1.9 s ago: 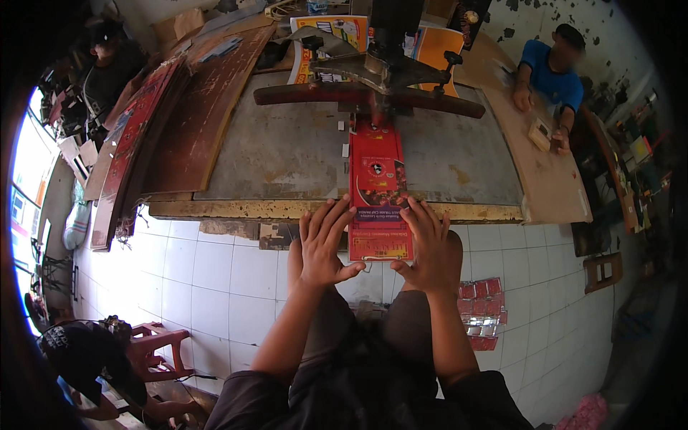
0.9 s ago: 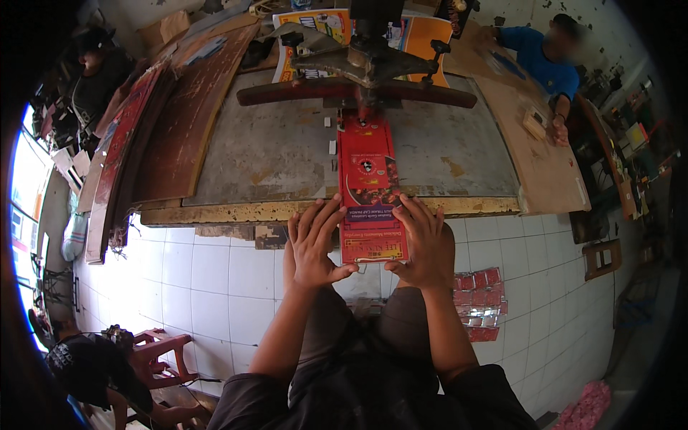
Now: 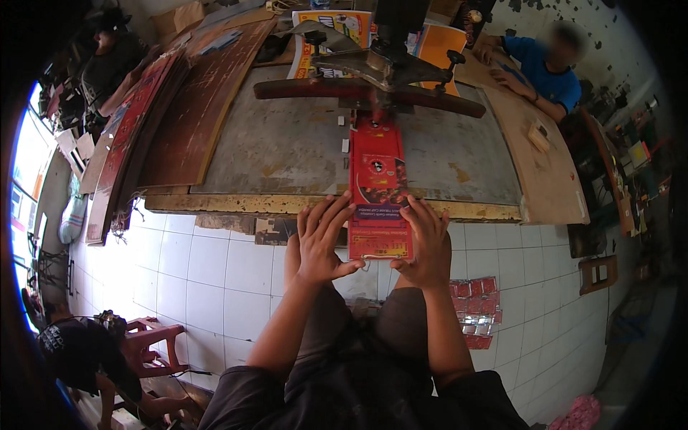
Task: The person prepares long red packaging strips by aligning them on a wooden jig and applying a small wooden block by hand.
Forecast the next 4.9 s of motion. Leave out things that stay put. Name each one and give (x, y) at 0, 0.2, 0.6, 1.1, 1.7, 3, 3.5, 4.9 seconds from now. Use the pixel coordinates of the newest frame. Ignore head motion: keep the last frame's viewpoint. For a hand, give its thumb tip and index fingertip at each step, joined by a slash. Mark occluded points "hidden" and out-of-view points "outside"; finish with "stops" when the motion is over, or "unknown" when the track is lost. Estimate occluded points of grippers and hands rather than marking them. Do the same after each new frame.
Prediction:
left hand: (372, 262)/(349, 204) (373, 260)/(350, 203) (372, 260)/(349, 204) (366, 260)/(344, 204) (357, 258)/(338, 203) (358, 259)/(339, 203) (363, 258)/(342, 203) (341, 226)/(345, 207)
right hand: (388, 268)/(406, 210) (384, 265)/(405, 210) (383, 267)/(405, 210) (378, 263)/(401, 210) (373, 264)/(395, 210) (373, 263)/(396, 211) (375, 262)/(396, 209) (531, 146)/(536, 133)

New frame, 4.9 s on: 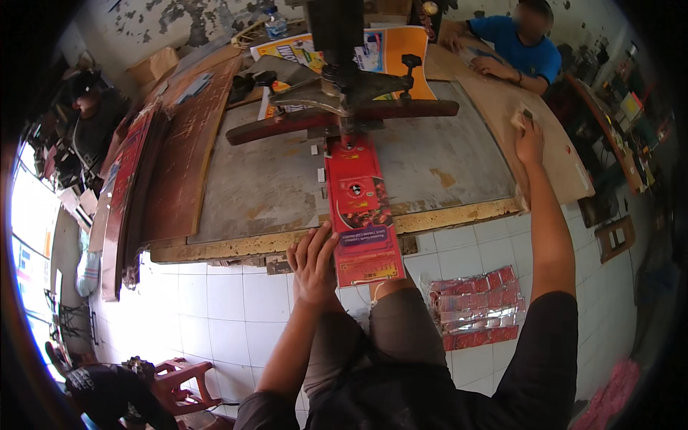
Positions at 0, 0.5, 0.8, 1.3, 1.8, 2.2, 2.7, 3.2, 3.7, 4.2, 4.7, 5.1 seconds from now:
small wooden block: (522, 119) (468, 186) (374, 234) (348, 158) (345, 156) (344, 156) (346, 158) stops
left hand: (335, 252)/(334, 234) (349, 244)/(344, 214) (342, 240)/(340, 215) (343, 238)/(343, 215) (344, 238)/(344, 218) (346, 238)/(343, 218) (343, 240)/(342, 219) (338, 239)/(337, 215) (347, 243)/(342, 214) stops
right hand: (520, 128)/(523, 113) (481, 214)/(483, 192) (395, 263)/(385, 238) (363, 182)/(353, 164) (361, 180)/(353, 162) (361, 181)/(354, 160) (362, 171)/(364, 154) (380, 149)/(387, 129) (383, 160)/(380, 150) (384, 160)/(382, 151) (387, 158)/(385, 151) (381, 161)/(378, 150)

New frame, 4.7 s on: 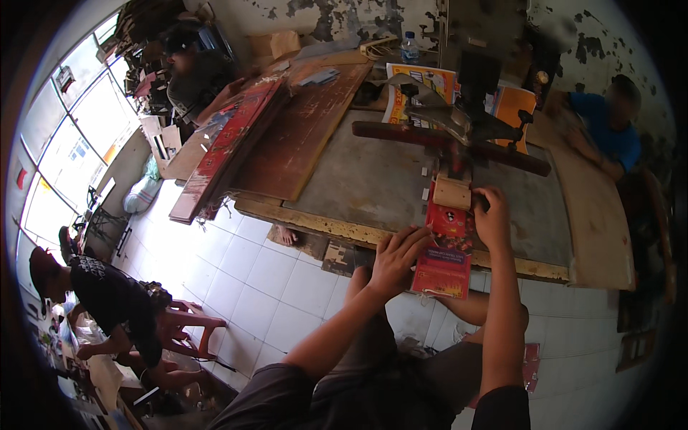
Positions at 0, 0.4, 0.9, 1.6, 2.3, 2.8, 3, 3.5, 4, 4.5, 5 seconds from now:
left hand: (423, 263)/(430, 235) (422, 262)/(427, 233) (408, 262)/(427, 235) (422, 196)/(427, 170) (424, 217)/(427, 172) stops
right hand: (478, 199)/(478, 193) (472, 201)/(472, 191) (470, 198)/(473, 191) (476, 206)/(480, 189) (469, 205)/(474, 187) (468, 204)/(474, 186) stops

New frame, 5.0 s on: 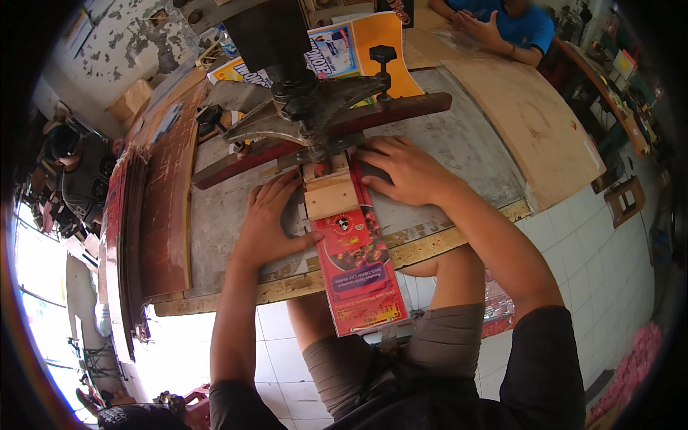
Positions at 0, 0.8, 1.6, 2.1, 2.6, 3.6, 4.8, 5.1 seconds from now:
right hand: (367, 182)/(360, 155) (371, 180)/(361, 152) (372, 182)/(363, 158) (372, 181)/(364, 157) (375, 183)/(368, 158) (363, 172)/(359, 158) (359, 203)/(351, 183) (360, 203)/(352, 181)

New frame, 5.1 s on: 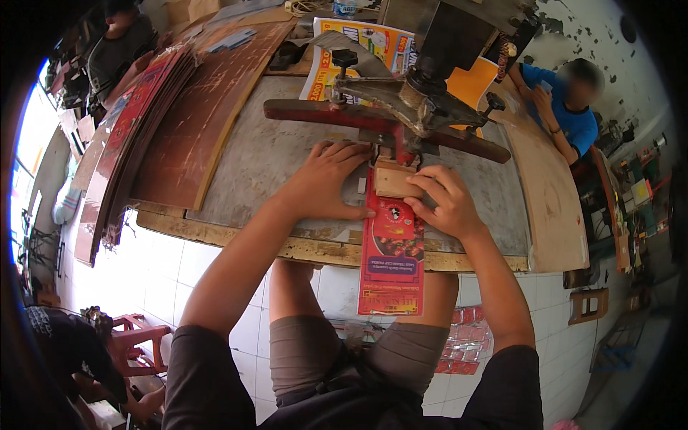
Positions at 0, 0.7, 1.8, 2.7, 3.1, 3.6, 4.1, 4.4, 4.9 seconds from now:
small wooden block: (398, 176) (396, 177) (398, 177) (398, 177) (398, 177) (398, 177) (398, 177) (400, 176) (433, 216)
left hand: (367, 215)/(369, 151) (367, 215)/(369, 151) (355, 214)/(361, 154) (354, 213)/(361, 153) (358, 213)/(362, 153) (361, 212)/(363, 153) (362, 208)/(365, 157) (351, 220)/(342, 178) (321, 272)/(312, 240)
right hand: (409, 202)/(413, 180) (408, 203)/(413, 180) (422, 187)/(417, 171) (422, 186)/(416, 169) (423, 184)/(419, 165) (424, 185)/(419, 164) (427, 181)/(422, 164) (413, 200)/(413, 177) (443, 244)/(452, 228)

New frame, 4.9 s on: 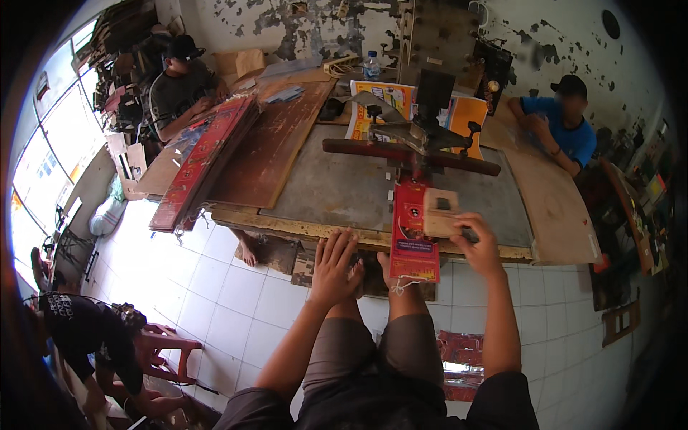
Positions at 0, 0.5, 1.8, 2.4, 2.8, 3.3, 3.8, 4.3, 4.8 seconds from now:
small wooden block: (442, 213) (540, 193) (540, 179) stops
left hand: (360, 265)/(355, 237) (364, 255)/(356, 239) (389, 388)/(410, 371) (396, 391)/(419, 374) (394, 395)/(420, 374) (386, 392)/(414, 373) (400, 395)/(427, 373) (382, 340)/(383, 320) (337, 260)/(321, 237)
right hand: (453, 237)/(459, 224) (542, 201)/(546, 197) (542, 198)/(549, 188) stops

